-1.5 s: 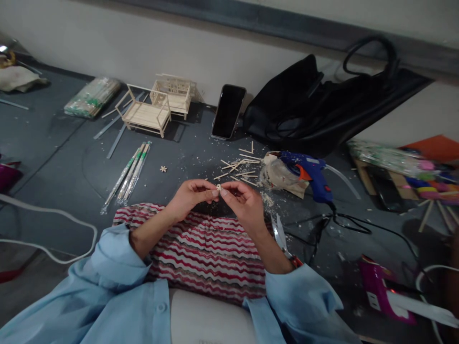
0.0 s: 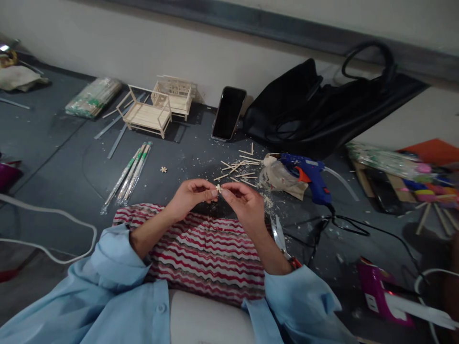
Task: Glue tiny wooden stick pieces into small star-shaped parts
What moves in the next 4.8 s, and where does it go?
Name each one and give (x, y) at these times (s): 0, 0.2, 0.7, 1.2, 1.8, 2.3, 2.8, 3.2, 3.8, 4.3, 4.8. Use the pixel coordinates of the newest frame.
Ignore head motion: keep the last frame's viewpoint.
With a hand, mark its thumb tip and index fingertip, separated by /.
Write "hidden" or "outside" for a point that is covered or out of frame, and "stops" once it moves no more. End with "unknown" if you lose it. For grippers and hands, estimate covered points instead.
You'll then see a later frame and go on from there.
small wooden star piece: (218, 188) (218, 189) (202, 182) (191, 174) (204, 185) (215, 192) (216, 195) (216, 197) (217, 199) (217, 198) (174, 160)
left hand: (219, 192)/(218, 192) (220, 192)/(219, 190) (206, 182)/(204, 183) (194, 173)/(191, 174) (207, 185)/(205, 186) (217, 195)/(214, 194) (221, 198)/(216, 196) (221, 202)/(216, 198) (220, 204)/(217, 201) (221, 204)/(217, 200) (175, 158)/(176, 165)
right hand: (223, 189)/(221, 187) (223, 189)/(220, 188) (236, 183)/(233, 190) (229, 188)/(221, 187) (222, 191)/(219, 193) (224, 192)/(223, 194) (223, 194)/(224, 199) (222, 196)/(223, 200) (221, 197)/(222, 203) (220, 198)/(222, 203) (220, 190)/(220, 198)

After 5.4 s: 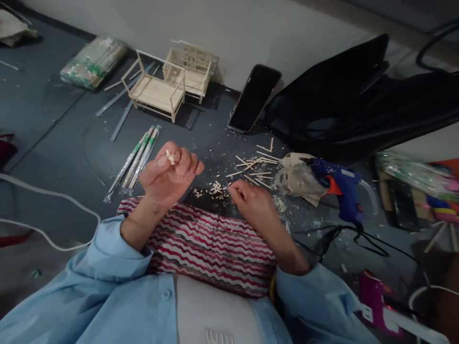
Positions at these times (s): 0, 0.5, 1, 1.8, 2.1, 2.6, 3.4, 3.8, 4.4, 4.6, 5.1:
small wooden star piece: (171, 157) (162, 168) (175, 166) (189, 170) (196, 172) (217, 185) (232, 203) stops
left hand: (172, 151)/(173, 166) (152, 143)/(168, 172) (173, 154)/(175, 170) (188, 170)/(188, 174) (195, 173)/(196, 174) (220, 187)/(217, 186) (233, 209)/(228, 202) stops
right hand: (233, 189)/(228, 193) (221, 192)/(214, 194) (210, 186)/(208, 192) (198, 193)/(198, 195) (197, 195)/(198, 197) (229, 195)/(226, 195) (239, 200)/(244, 202) (238, 200)/(242, 203) stops

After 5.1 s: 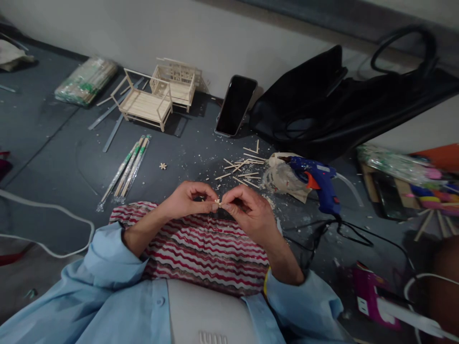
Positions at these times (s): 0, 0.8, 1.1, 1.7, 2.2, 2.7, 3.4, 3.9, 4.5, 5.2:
small wooden star piece: (218, 203) (216, 191) (218, 192) (220, 195) (219, 195) (219, 194) (215, 188) (216, 185) (219, 191) (220, 195)
left hand: (220, 208)/(216, 204) (217, 194)/(214, 193) (219, 194)/(216, 193) (218, 194)/(217, 196) (219, 196)/(216, 195) (219, 194)/(215, 194) (216, 191)/(218, 181) (217, 189)/(219, 182) (222, 195)/(221, 187) (223, 198)/(222, 192)
right hand: (223, 200)/(224, 205) (239, 191)/(233, 194) (229, 190)/(225, 188) (226, 192)/(222, 195) (222, 194)/(220, 198) (226, 194)/(221, 195) (244, 183)/(238, 188) (230, 192)/(225, 192) (238, 192)/(231, 191) (222, 191)/(221, 192)

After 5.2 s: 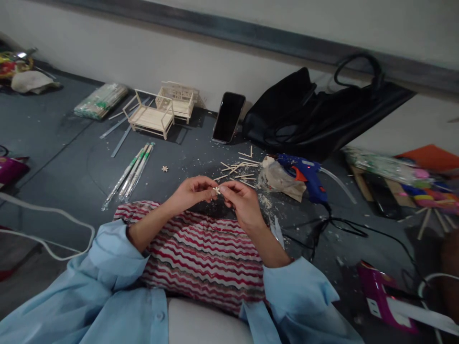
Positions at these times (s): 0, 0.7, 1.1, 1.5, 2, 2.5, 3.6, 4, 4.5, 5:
left hand: (220, 192)/(219, 188) (219, 190)/(217, 193) (218, 189)/(215, 192) (214, 183)/(212, 184) (215, 186)/(212, 185) (216, 185)/(213, 185) (217, 185)/(215, 188) (217, 186)/(215, 190) (218, 187)/(214, 191) (215, 182)/(213, 188)
right hand: (219, 186)/(219, 188) (218, 187)/(218, 189) (219, 186)/(218, 188) (233, 182)/(230, 180) (223, 184)/(221, 180) (217, 186)/(216, 185) (220, 186)/(221, 189) (217, 187)/(217, 189) stops

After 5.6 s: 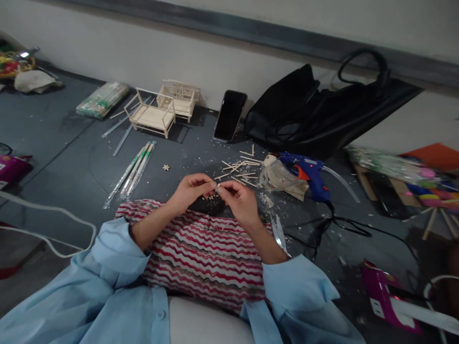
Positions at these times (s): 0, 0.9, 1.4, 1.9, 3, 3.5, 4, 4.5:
left hand: (218, 183)/(215, 189) (219, 182)/(214, 191) (205, 178)/(206, 180) (220, 182)/(216, 186) (219, 188)/(213, 192) (213, 173)/(216, 186) (216, 178)/(216, 184) (218, 181)/(216, 183)

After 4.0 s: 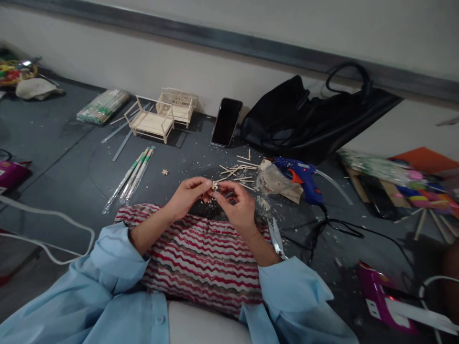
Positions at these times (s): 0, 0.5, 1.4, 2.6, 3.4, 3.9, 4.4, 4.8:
left hand: (214, 182)/(214, 188) (215, 185)/(213, 187) (215, 187)/(214, 191) (214, 183)/(212, 187) (207, 175)/(204, 185) (216, 186)/(213, 191) (219, 194)/(215, 197) (219, 191)/(214, 195)
right hand: (215, 192)/(218, 184) (216, 189)/(216, 188) (216, 190)/(215, 193) (218, 189)/(216, 191) (218, 189)/(218, 193) (218, 187)/(218, 190) (223, 186)/(222, 190) (243, 176)/(240, 191)

